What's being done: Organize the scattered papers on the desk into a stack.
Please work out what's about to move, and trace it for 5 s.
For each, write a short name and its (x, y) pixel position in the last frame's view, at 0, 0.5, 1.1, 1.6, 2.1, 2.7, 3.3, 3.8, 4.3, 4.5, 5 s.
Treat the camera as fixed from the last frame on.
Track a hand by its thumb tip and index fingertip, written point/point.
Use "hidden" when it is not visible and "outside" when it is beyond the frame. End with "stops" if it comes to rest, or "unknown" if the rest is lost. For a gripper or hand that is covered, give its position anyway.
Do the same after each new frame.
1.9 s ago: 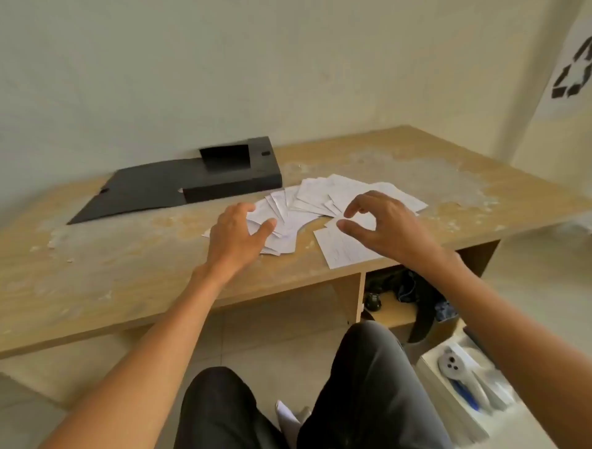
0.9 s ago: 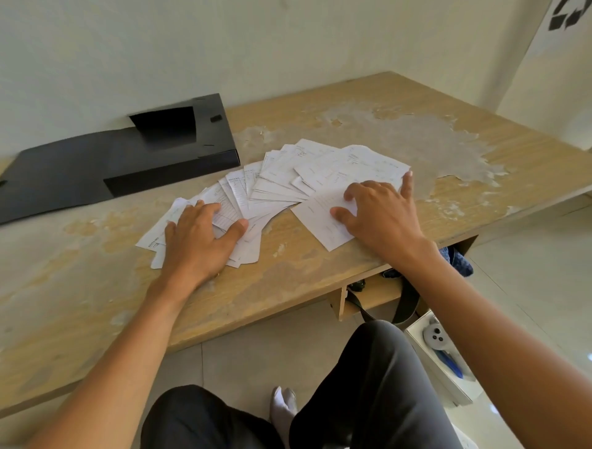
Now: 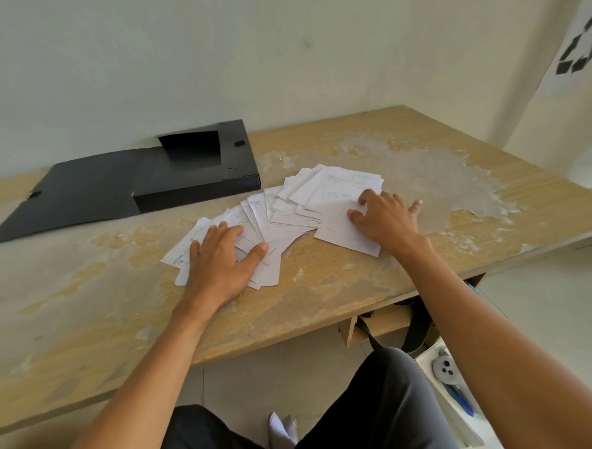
white paper sheets: (285, 211) (279, 213) (274, 220) (268, 223) (271, 225) (273, 219) (276, 224) (267, 229) (267, 233) (266, 235) (259, 218)
left hand: (263, 241)/(240, 223) (262, 241)/(240, 222) (264, 243)/(243, 224) (243, 247)/(193, 237) (237, 251)/(175, 240) (199, 226)/(198, 227) (237, 231)/(229, 225) (249, 234)/(233, 225) (258, 237)/(239, 224) (260, 235)/(239, 224) (256, 226)/(239, 209)
right hand: (351, 211)/(364, 203) (339, 198)/(366, 175) (324, 206)/(331, 180) (317, 206)/(334, 176) (313, 215)/(331, 202) (328, 205)/(344, 191) (310, 210)/(316, 198) (290, 214)/(290, 191) (288, 209)/(296, 191) (280, 210)/(284, 195) (272, 193)/(285, 179)

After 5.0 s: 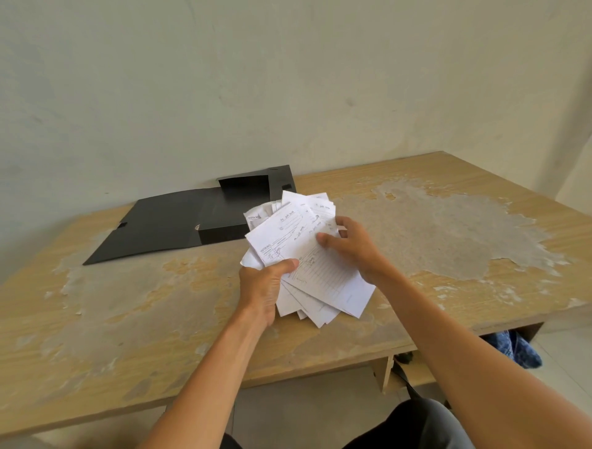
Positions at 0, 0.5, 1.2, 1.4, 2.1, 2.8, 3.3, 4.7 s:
white paper sheets: (303, 256) (292, 236) (293, 230) (294, 241) (295, 244) (297, 244) (296, 246) (298, 252)
left hand: (300, 264)/(287, 247) (287, 227)/(276, 210) (292, 229)/(283, 209) (289, 233)/(275, 216) (283, 234)/(272, 222) (290, 217)/(280, 212) (289, 206)/(275, 206) (280, 248)/(272, 238)
right hand: (316, 235)/(327, 222) (312, 216)/(318, 211) (303, 227)/(299, 214) (305, 231)/(301, 214) (303, 237)/(304, 217) (304, 223)/(304, 206) (304, 230)/(300, 218) (312, 249)/(314, 239)

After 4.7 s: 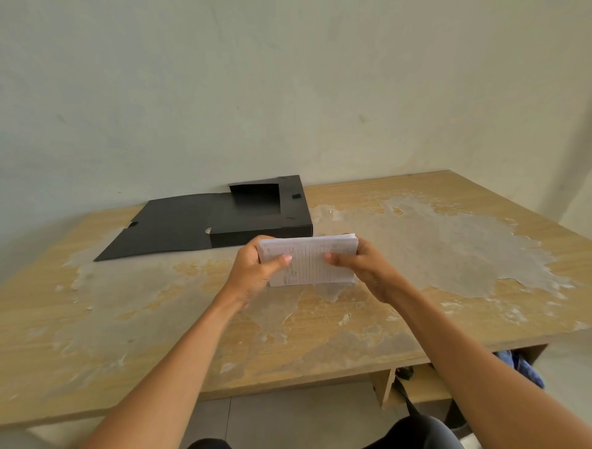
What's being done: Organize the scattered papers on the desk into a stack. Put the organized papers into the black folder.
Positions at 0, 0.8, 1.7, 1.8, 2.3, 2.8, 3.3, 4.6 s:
white paper sheets: (309, 261) (307, 258) (306, 261) (306, 257) (306, 248) (278, 245) (260, 243) (266, 206)
left hand: (292, 257)/(284, 246) (291, 249)/(284, 241) (285, 254)/(280, 242) (285, 248)/(280, 237) (278, 243)/(271, 239) (275, 241)/(277, 236) (254, 234)/(255, 224) (267, 205)/(261, 202)
right hand: (323, 259)/(325, 250) (321, 246)/(320, 217) (324, 242)/(330, 234) (325, 237)/(332, 232) (335, 235)/(336, 234) (304, 257)/(304, 258) (285, 266)/(305, 269) (277, 224)/(290, 208)

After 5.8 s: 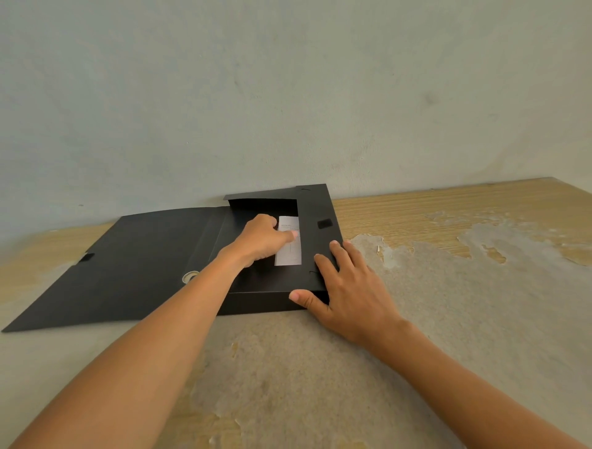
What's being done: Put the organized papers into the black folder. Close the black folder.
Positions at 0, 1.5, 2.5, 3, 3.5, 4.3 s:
black box folder: (227, 255) (222, 258) (263, 243) (269, 237) (271, 243) (272, 245)
left hand: (296, 231)/(286, 236) (22, 285)/(9, 285) (245, 206)/(245, 195) (336, 282)/(335, 243) (331, 232)/(334, 213) (333, 234)/(329, 218)
right hand: (293, 290)/(316, 251) (295, 293)/(309, 261) (310, 298)/(351, 254) (321, 299)/(369, 233) (326, 295)/(344, 246) (326, 295)/(341, 248)

